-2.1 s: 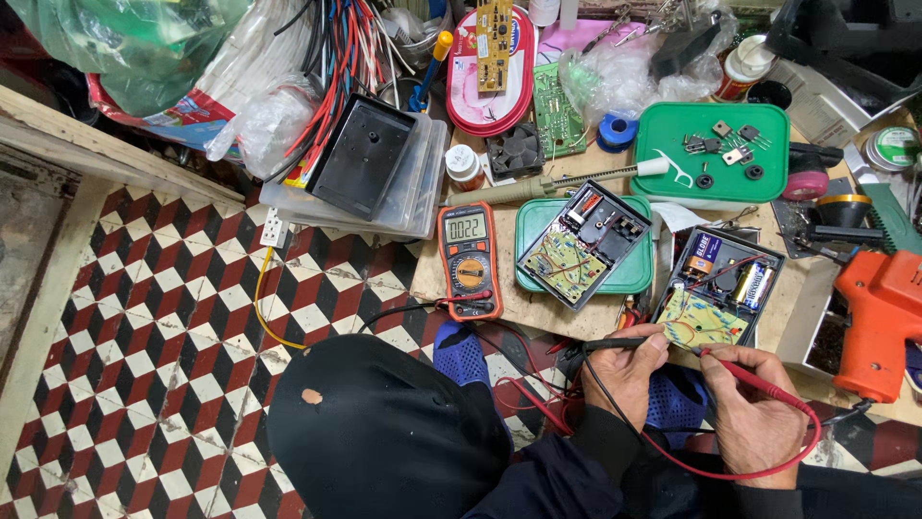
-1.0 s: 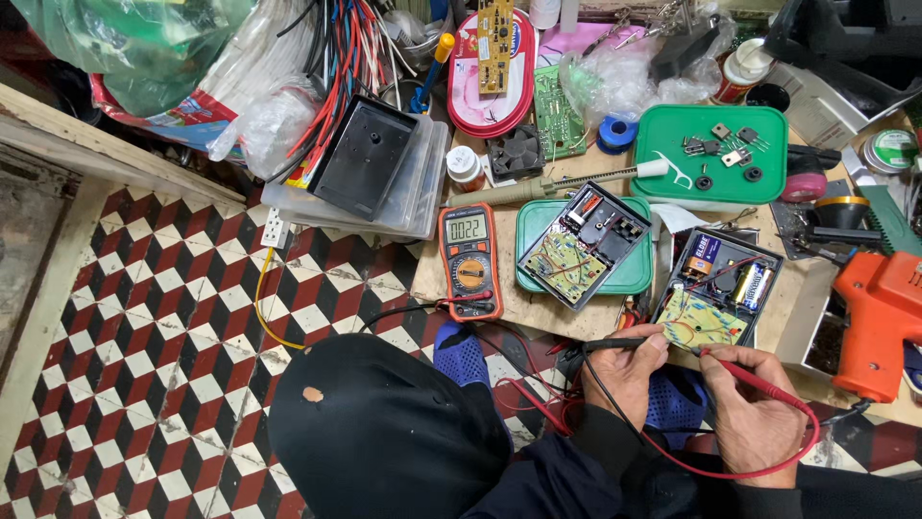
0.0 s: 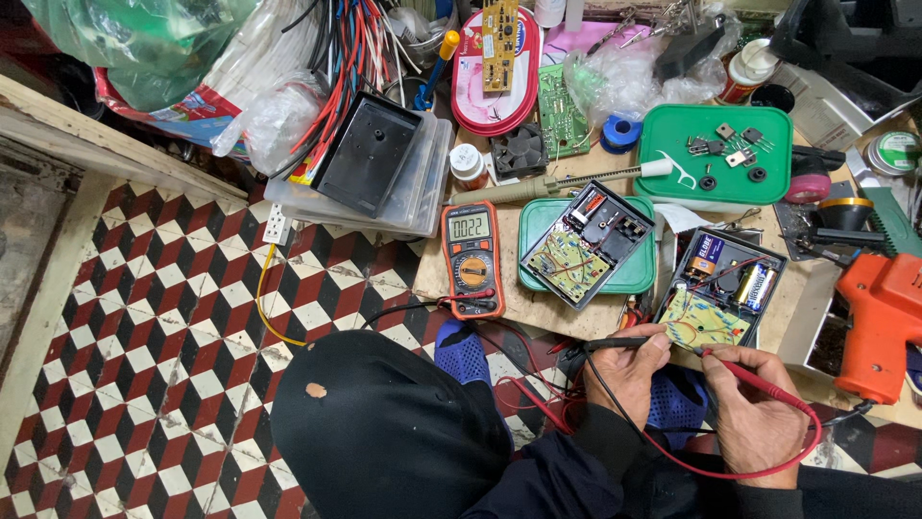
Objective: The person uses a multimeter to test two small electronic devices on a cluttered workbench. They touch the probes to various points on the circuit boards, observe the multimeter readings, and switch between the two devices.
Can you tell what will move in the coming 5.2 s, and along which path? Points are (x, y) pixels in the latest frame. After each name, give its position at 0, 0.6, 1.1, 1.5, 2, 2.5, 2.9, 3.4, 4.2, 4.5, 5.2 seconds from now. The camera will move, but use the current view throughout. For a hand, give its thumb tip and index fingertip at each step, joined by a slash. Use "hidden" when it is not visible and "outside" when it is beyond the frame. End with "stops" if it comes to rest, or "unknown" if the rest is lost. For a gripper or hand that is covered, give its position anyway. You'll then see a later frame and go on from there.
red multimeter probe: (743, 375) (743, 374) (743, 375) (743, 375) (748, 376) (470, 280) (464, 267) (446, 274) (758, 377) (750, 374) (740, 367)
black multimeter probe: (622, 343) (622, 343) (622, 342) (622, 342) (624, 340) (471, 348) (455, 336) (455, 333) (598, 346) (619, 345) (625, 346)
left hand: (662, 338)/(667, 332) (662, 339)/(668, 331) (663, 338)/(667, 330) (662, 338)/(667, 330) (658, 336)/(664, 332) (494, 318)/(492, 312) (476, 309)/(476, 305) (482, 309)/(481, 305) (635, 341)/(634, 328) (660, 341)/(657, 331) (668, 342)/(665, 331)
right hand: (711, 356)/(719, 355) (711, 357)/(719, 355) (711, 356)/(718, 356) (711, 356)/(719, 355) (721, 353)/(728, 356) (465, 287)/(458, 271) (477, 278)/(474, 260) (456, 268)/(463, 271) (723, 357)/(738, 359) (711, 353)/(722, 346) (705, 346)/(711, 342)

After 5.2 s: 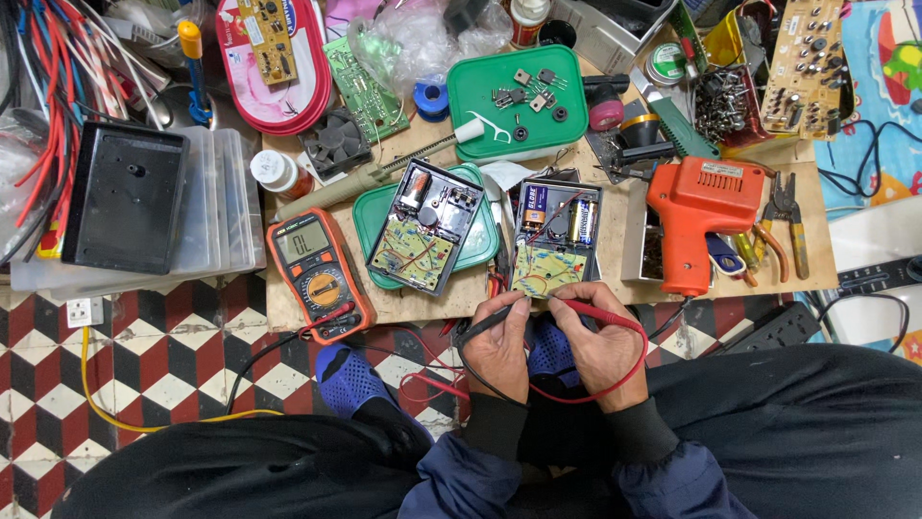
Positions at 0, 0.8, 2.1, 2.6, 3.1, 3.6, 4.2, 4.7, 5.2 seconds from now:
red multimeter probe: (585, 308) (587, 308) (588, 310) (586, 309) (589, 313) (589, 318) (399, 332) (430, 325) (337, 294)
black multimeter probe: (488, 320) (483, 322) (488, 322) (488, 321) (488, 323) (472, 326) (266, 482) outside (257, 428)
left hand: (524, 303)/(520, 293) (516, 304)/(519, 297) (516, 305)/(520, 296) (515, 306)/(519, 296) (517, 307)/(519, 295) (499, 310)/(503, 298) (295, 440)/(303, 410) outside/(65, 511) (245, 411)/(250, 386)
right hand: (552, 299)/(557, 293) (553, 302)/(556, 299) (557, 304)/(562, 299) (558, 303)/(562, 300) (557, 306)/(560, 302) (557, 306)/(564, 301) (362, 330)/(361, 321) (381, 321)/(387, 308) (313, 303)/(317, 290)

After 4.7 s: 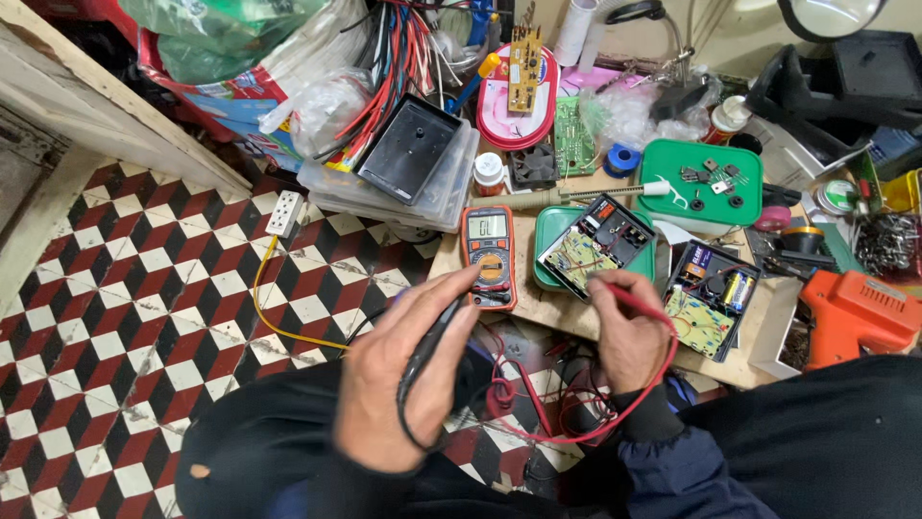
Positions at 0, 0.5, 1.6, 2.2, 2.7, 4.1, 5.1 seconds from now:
red multimeter probe: (631, 300) (526, 268) (496, 259) (617, 271) (620, 285) stops
black multimeter probe: (432, 339) (429, 344) (438, 330) (505, 295) (524, 292) stops
left hand: (473, 315)/(477, 272) (432, 325)/(430, 312) (436, 321)/(443, 309) (522, 278)/(529, 271) (552, 275)/(548, 270) (549, 275)/(548, 268) (544, 274)/(548, 271)
right hand: (592, 284)/(597, 277) (507, 268)/(509, 261) (486, 263)/(509, 273) (633, 262)/(608, 266) (587, 274)/(597, 271) stops

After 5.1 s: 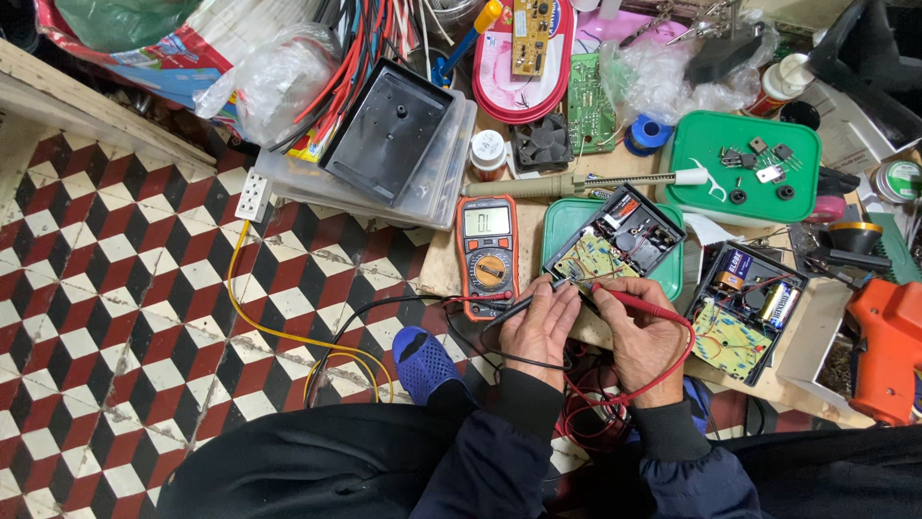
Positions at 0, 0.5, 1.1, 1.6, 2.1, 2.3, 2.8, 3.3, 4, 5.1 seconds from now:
red multimeter probe: (631, 300) (630, 301) (629, 300) (631, 298) (633, 299) (633, 300) (633, 301) (628, 298) (614, 313) (489, 264)
black multimeter probe: (520, 306) (519, 308) (518, 309) (519, 308) (520, 308) (520, 308) (520, 310) (513, 314) (461, 335) (440, 341)
left hand: (547, 285)/(551, 277) (547, 286)/(551, 277) (544, 286)/(552, 279) (542, 287)/(553, 282) (542, 287)/(551, 282) (541, 288)/(552, 282) (542, 290)/(554, 284) (540, 287)/(553, 282) (479, 304)/(490, 295) (450, 308)/(460, 303)
right hand: (596, 291)/(608, 282) (597, 293)/(608, 282) (596, 290)/(608, 281) (596, 291)/(608, 282) (598, 291)/(609, 282) (598, 291)/(610, 282) (599, 293)/(609, 284) (595, 293)/(607, 282) (592, 292)/(567, 291) (480, 270)/(496, 271)

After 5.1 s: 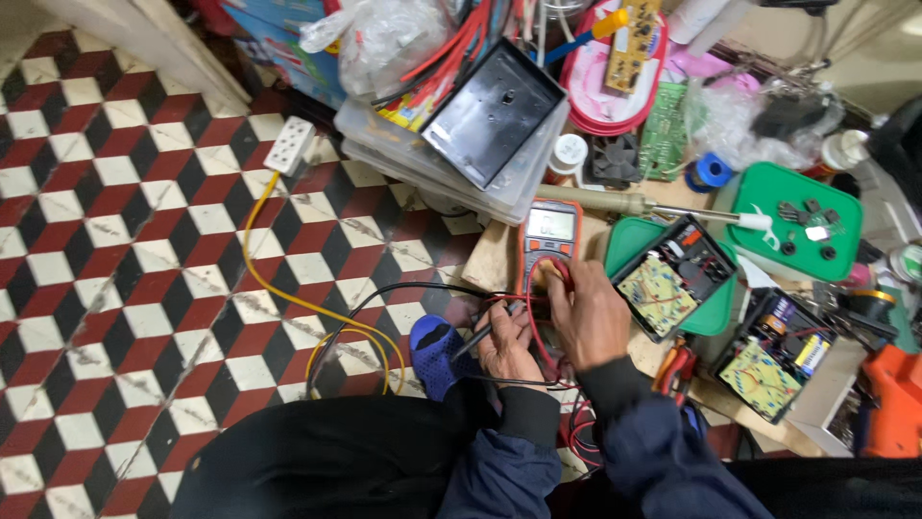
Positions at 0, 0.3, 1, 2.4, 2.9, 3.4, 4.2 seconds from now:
red multimeter probe: (558, 270) (677, 334) (703, 339) (700, 333) stops
black multimeter probe: (478, 337) (537, 316) (570, 313) (575, 313) (577, 313) (571, 317) (568, 320)
left hand: (497, 307)/(502, 302) (562, 305)/(567, 298) (609, 302)/(604, 293) (615, 301)/(610, 294) (619, 302)/(612, 295) (611, 302)/(607, 294) (604, 304)/(605, 298)
right hand: (548, 274)/(563, 277) (708, 336)/(682, 338) (669, 317)/(680, 314) (665, 313)/(673, 311) stops

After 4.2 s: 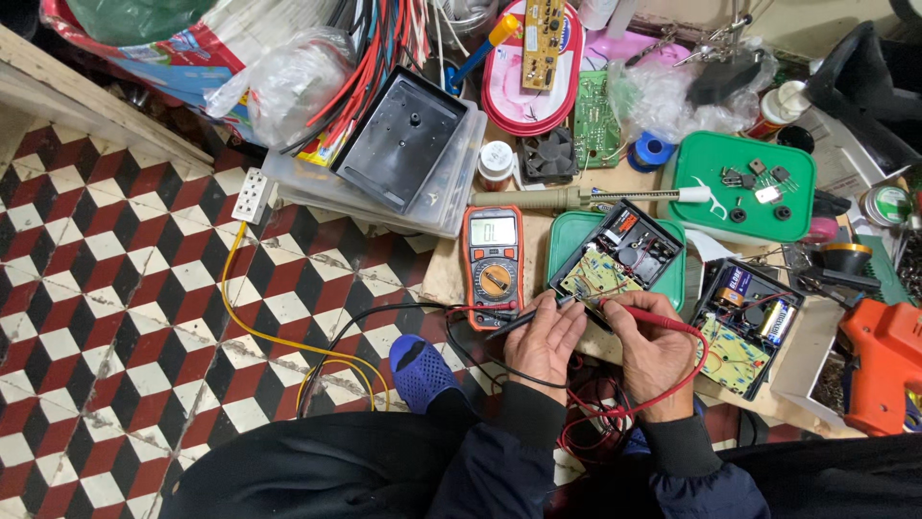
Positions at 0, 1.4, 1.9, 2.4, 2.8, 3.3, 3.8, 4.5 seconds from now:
red multimeter probe: (643, 314) (646, 314) (573, 321) (505, 264) (507, 264) (652, 334) (642, 324) (640, 317)
black multimeter probe: (521, 320) (516, 319) (445, 320) (440, 315) (436, 319) (506, 318) (527, 315) (530, 313)
left hand: (552, 300)/(557, 293) (549, 298)/(554, 290) (461, 299)/(470, 287) (451, 290)/(465, 283) (446, 292)/(463, 285) (529, 306)/(545, 299) (563, 301)/(558, 292) (564, 300)/(560, 294)
right hand: (608, 303)/(617, 298) (610, 302)/(617, 297) (529, 305)/(526, 329) (493, 276)/(509, 282) (495, 275)/(512, 277) (630, 317)/(641, 310) (612, 309)/(621, 305) (608, 305)/(617, 301)

